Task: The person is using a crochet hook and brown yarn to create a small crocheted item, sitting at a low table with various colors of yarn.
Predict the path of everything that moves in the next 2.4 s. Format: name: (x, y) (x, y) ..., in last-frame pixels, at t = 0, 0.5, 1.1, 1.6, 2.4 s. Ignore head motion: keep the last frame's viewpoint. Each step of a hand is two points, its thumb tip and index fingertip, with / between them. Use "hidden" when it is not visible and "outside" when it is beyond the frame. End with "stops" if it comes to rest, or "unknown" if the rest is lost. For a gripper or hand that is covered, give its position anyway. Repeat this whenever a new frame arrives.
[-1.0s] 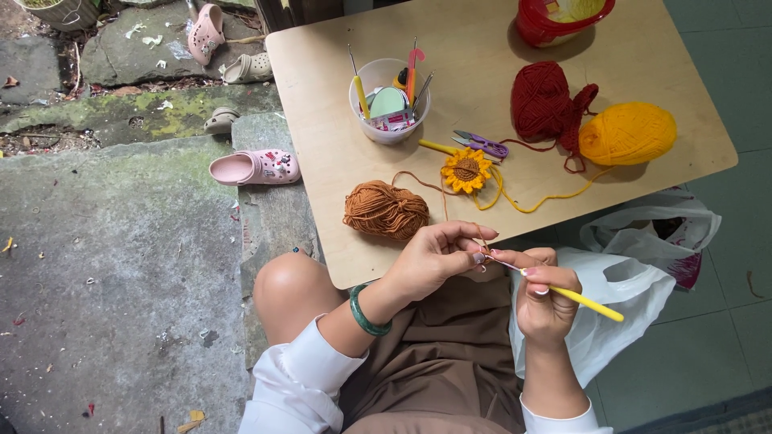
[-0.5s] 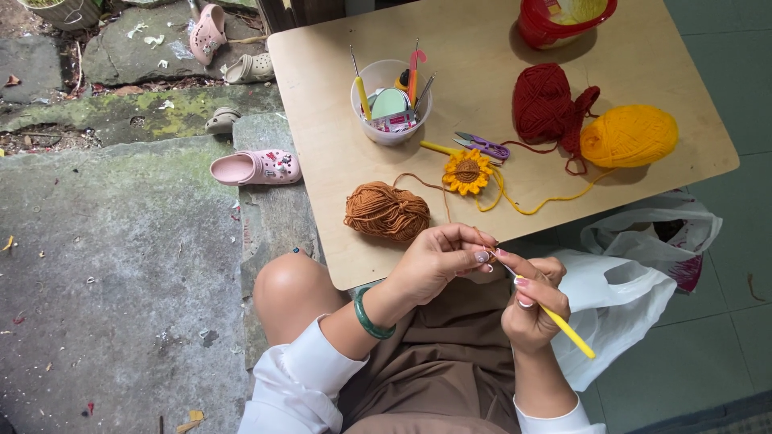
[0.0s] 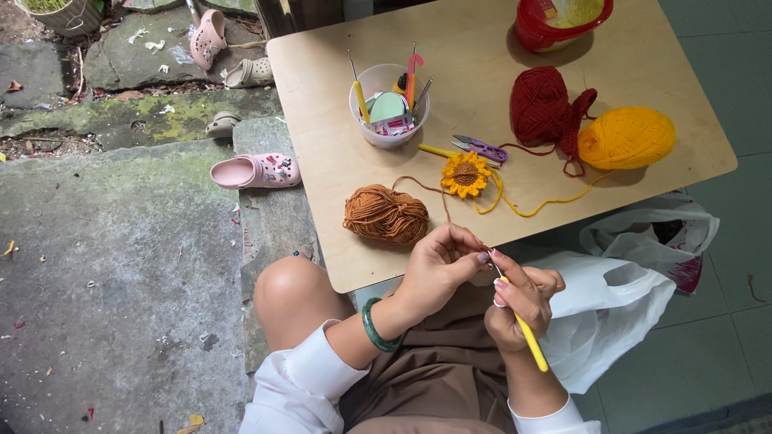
yellow-handled crochet hook: (520, 318) (515, 320) (534, 316) (543, 318) (517, 311)
right hand: (497, 298)/(497, 291) (491, 298)/(491, 293) (510, 300)/(499, 295) (521, 318)/(513, 302) (510, 288)/(497, 284)

